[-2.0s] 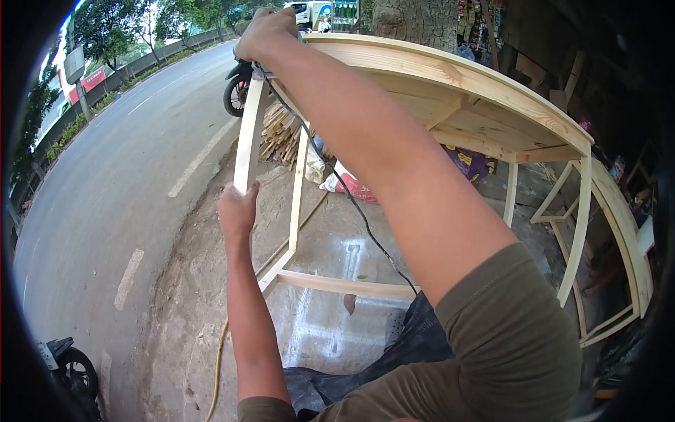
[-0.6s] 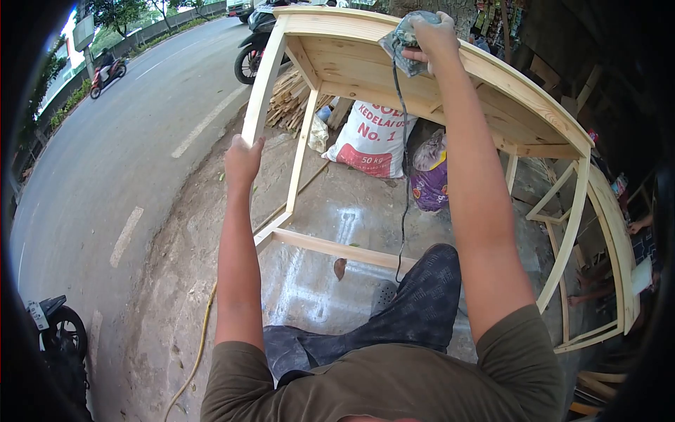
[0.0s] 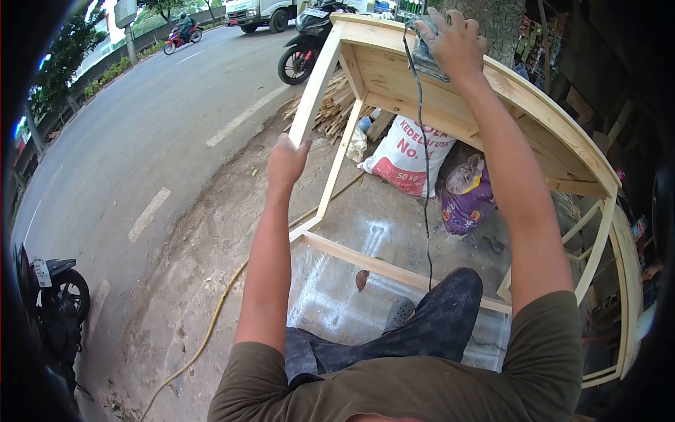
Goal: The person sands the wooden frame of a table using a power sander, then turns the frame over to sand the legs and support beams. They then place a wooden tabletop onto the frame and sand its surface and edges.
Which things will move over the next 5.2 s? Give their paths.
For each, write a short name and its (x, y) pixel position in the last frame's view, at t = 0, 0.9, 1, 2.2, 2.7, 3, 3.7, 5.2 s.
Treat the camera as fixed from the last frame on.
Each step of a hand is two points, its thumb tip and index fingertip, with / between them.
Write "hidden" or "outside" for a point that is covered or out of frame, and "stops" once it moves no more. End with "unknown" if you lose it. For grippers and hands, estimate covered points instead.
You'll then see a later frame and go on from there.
blue corded power sander: (432, 47) (313, 25) (328, 30) (512, 89) (507, 88) (567, 130) (589, 154) (601, 175)
pine wooden table: (443, 105) (451, 92) (465, 103) (479, 118) (484, 120) (498, 120) (492, 115) (494, 112)
left hand: (308, 141)/(291, 144) (307, 141)/(290, 145) (308, 141)/(290, 145) (308, 139)/(289, 139) (305, 140)/(288, 143) (307, 139)/(290, 140) (305, 139)/(289, 136) (301, 145)/(280, 153)
right hand: (422, 29)/(435, 8) (311, 19)/(317, 4) (326, 15)/outside (508, 79)/(522, 58) (504, 83)/(516, 57) (563, 131)/(578, 105) (587, 159)/(600, 133) (600, 174)/(614, 155)

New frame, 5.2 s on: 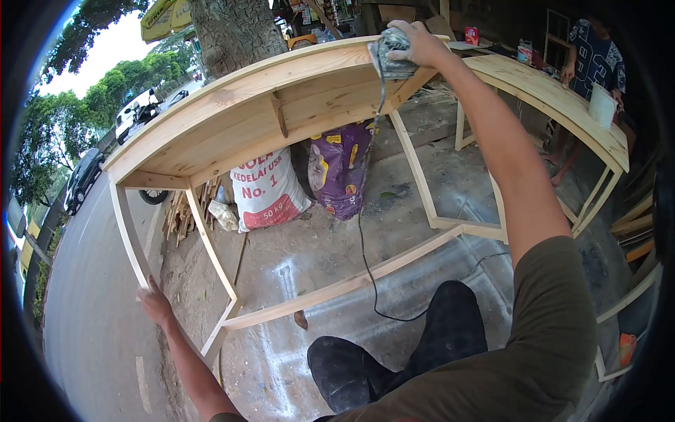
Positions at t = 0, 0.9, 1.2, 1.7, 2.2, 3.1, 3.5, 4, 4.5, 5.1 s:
blue corded power sander: (392, 55) (341, 68) (460, 69) (421, 71) (453, 77) (487, 93) (530, 85) (460, 57) (455, 53) (487, 56)
pine wooden table: (264, 111) (268, 122) (276, 116) (284, 110) (299, 113) (292, 125) (425, 77) (376, 79) stops
left hand: (149, 277)/(147, 291) (152, 303)/(153, 315) (156, 317)/(158, 329) (156, 323)/(157, 332) (158, 335)/(160, 343) (156, 341)/(158, 350) (398, 68)/(366, 50) (370, 59)/(338, 48) (365, 56)/(324, 46) (365, 52)/(326, 46)
right hand: (388, 56)/(389, 23) (342, 68)/(347, 31) (459, 73)/(469, 39) (426, 79)/(431, 37) (457, 90)/(464, 45) (479, 121)/(494, 67) (531, 90)/(547, 64) (453, 56)/(475, 33) (458, 47)/(469, 29) (489, 53)/(502, 38)

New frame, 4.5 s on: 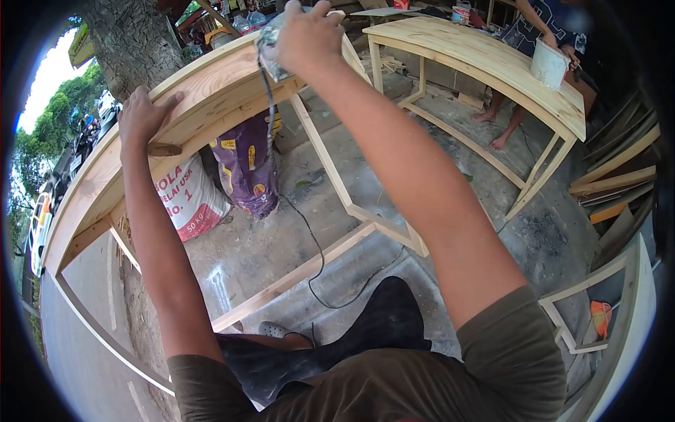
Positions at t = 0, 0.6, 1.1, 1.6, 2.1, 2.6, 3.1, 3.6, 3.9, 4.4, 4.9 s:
blue corded power sander: (276, 51) (347, 30) (262, 58) (204, 84) (368, 97) (422, 226) (419, 196) (352, 42) (383, 134) (435, 247) (417, 267)
pine wooden table: (195, 116) (197, 112) (182, 127) (175, 139) (185, 133) (187, 133) (190, 123) (190, 124) (184, 137) (183, 140) (197, 142)
left hand: (180, 96)/(146, 100) (179, 92)/(146, 101) (170, 92)/(145, 99) (154, 98)/(144, 96) (169, 89)/(141, 92) (181, 83)/(142, 93) (166, 82)/(142, 81) (171, 92)/(141, 100) (173, 85)/(141, 93) (178, 81)/(143, 94) (169, 100)/(137, 104)
right hand: (277, 41)/(297, 8) (349, 25)/outside (271, 52)/(285, 14) (216, 89)/(223, 42) (374, 82)/(383, 45) (423, 240)/(440, 213) (417, 206)/(438, 181) (361, 47)/(367, 9) (400, 143)/(393, 111) (435, 248)/(458, 235) (421, 268)/(432, 280)

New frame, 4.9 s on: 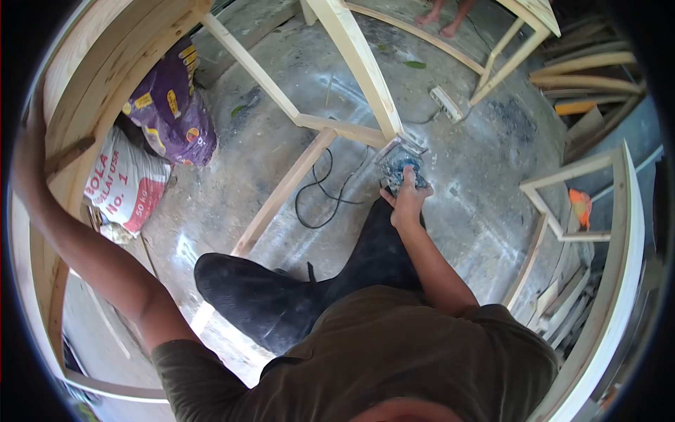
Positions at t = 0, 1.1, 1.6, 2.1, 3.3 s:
blue corded power sander: (401, 165) (290, 15) outside outside outside
pine wooden table: (90, 111) (55, 86) (49, 86) (53, 89) (76, 60)
right hand: (407, 166)/(420, 176) (259, 20)/(314, 39) outside outside outside

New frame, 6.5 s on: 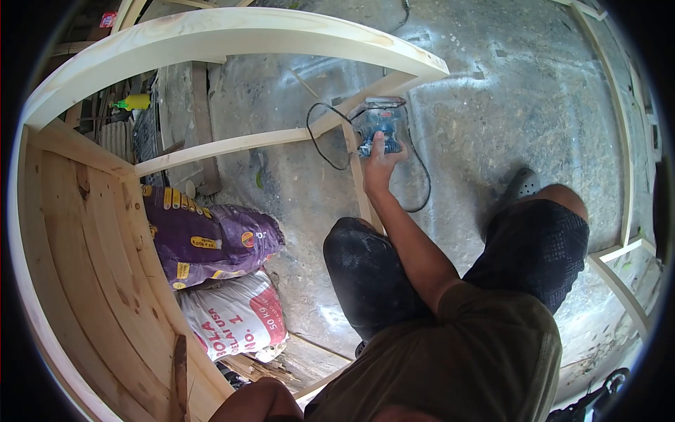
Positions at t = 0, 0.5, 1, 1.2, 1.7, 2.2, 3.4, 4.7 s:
blue corded power sander: hidden hidden (408, 94) (318, 77) hidden (366, 94) (431, 62) (575, 98)
pine wooden table: hidden hidden (94, 282) (88, 294) (88, 359) (100, 336) (105, 346) (93, 390)

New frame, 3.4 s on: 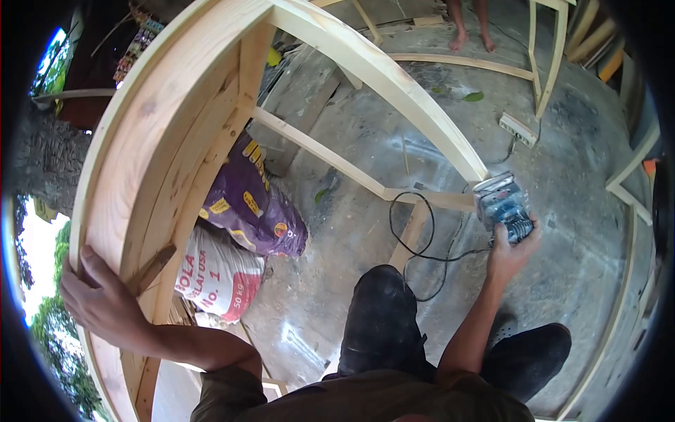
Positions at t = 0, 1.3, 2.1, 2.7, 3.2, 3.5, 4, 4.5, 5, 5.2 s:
blue corded power sander: (503, 208) (568, 267) hidden outside outside outside (469, 53) (469, 87) (459, 86) (457, 86)
pine wooden table: (158, 195) (97, 204) hidden (201, 15) (260, 212) (314, 293) (394, 416) hidden outside (342, 354)
left hand: (83, 247)/(67, 259) (105, 282)/(88, 275) outside outside/(403, 8) (572, 126)/(567, 139) (559, 175)/(545, 180) (523, 231)/(520, 243) (484, 229)/(482, 242) (417, 198)/(412, 210) (400, 186)/(397, 196)
right hand: (504, 227)/(532, 215) (574, 268)/(582, 224) unknown

